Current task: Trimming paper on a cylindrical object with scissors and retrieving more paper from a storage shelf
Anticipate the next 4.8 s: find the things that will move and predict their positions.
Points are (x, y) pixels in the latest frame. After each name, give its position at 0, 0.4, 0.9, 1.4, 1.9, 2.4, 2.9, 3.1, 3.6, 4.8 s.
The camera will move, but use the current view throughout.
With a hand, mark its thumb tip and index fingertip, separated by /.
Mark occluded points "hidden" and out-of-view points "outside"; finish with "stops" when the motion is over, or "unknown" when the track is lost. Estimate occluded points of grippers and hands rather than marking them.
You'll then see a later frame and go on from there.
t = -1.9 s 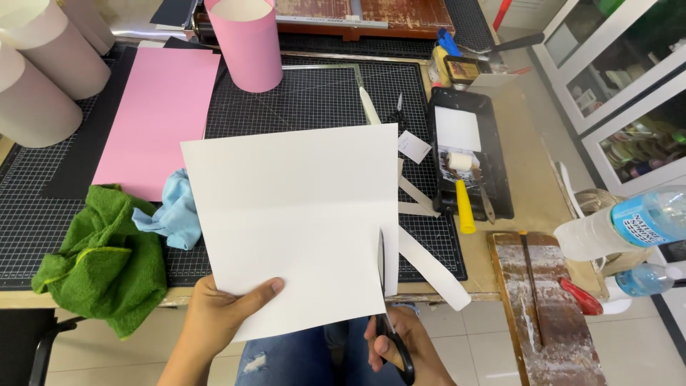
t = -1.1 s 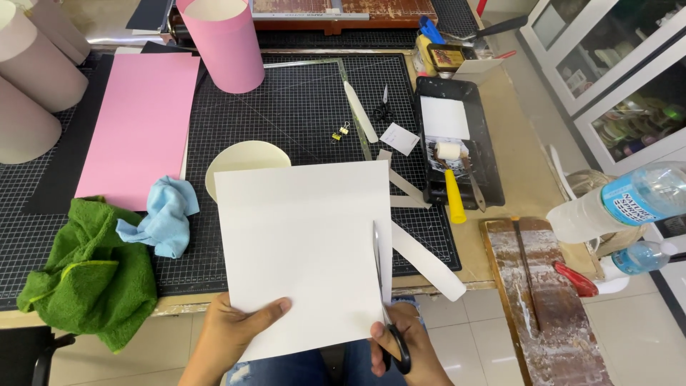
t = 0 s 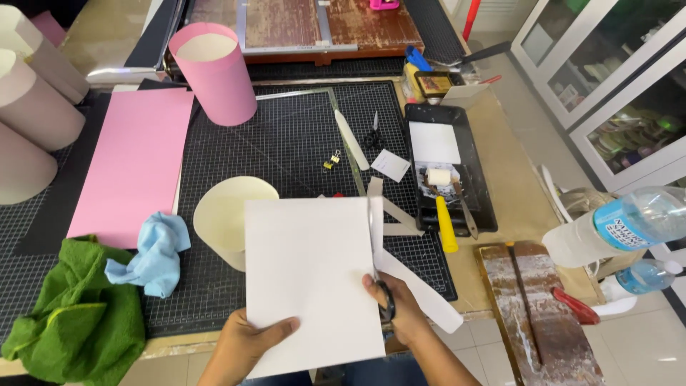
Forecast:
white paper sheet: (312, 281) (331, 257) (343, 78) (375, 90) (379, 99) (379, 99) (379, 99) (379, 99) (369, 111) (357, 116)
large black-handled scissors: (378, 277) (385, 229) (389, 226) (390, 231) (393, 234) (393, 235) (393, 235) (393, 234) (395, 238) (409, 234)
narrow white paper strip: (377, 231) (379, 230) (380, 228) (380, 228) (380, 228) (380, 228) (380, 228) (380, 228) (380, 228) (360, 236)
small white paper note: (390, 164) (390, 164) (390, 164) (390, 164) (393, 162) (407, 187) stops
small black scissors: (374, 135) (374, 135) (374, 135) hidden hidden hidden (388, 158) (391, 172) stops
left hand: (296, 324)/(297, 314) (312, 301)/(310, 299) (320, 115)/(301, 92) (341, 94)/(331, 85) (372, 155)/(379, 144) (357, 156)/(375, 141) (376, 167)/(382, 155) (379, 175)/(381, 169) (367, 164)/(364, 145) (381, 293)/(371, 268)
right hand: (365, 276)/(353, 272) (374, 226)/(363, 242) (375, 234)/(371, 243) (374, 245)/(371, 247) (373, 252)/(373, 250) (374, 253)/(373, 250) (374, 254)/(372, 249) (375, 254)/(372, 250) (376, 257)/(373, 252) (406, 262)/(415, 250)

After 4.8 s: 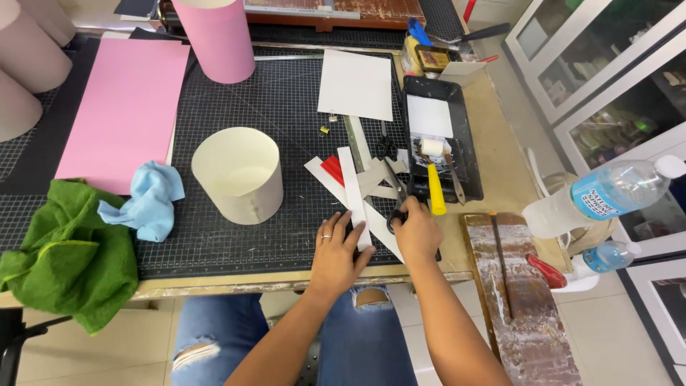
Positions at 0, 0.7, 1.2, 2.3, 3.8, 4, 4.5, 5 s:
narrow white paper strip: (354, 198) (354, 195) (354, 195) (354, 195) (354, 195) (354, 199) (335, 218) (344, 211)
white paper cylinder: (239, 175) (239, 175) (256, 192) (298, 225) (207, 192) stops
pink paper cylinder: (218, 35) (218, 35) (218, 35) (218, 35) (218, 22) (216, 29) (222, 35) (297, 96)
yellow-handled paint roller: (433, 176) (433, 176) (435, 170) (441, 114) (434, 178) stops
red plastic squeegee: (333, 169) (333, 169) (333, 169) (333, 169) (333, 169) (332, 168) (344, 172) (346, 178)
left hand: (371, 249)/(363, 226) (294, 216)/(286, 178) (269, 229)/(262, 226) (308, 257)/(296, 241) (235, 46)/outside (216, 34)/(223, 15) (238, 44)/(220, 25) (279, 110)/(272, 100)
right hand: (396, 223)/(406, 211) (335, 236)/(332, 225) (425, 183)/(445, 168) (447, 122)/(447, 119) (329, 196)/(327, 187) (323, 183)/(327, 166) (334, 175)/(348, 157) (334, 178)/(346, 162)

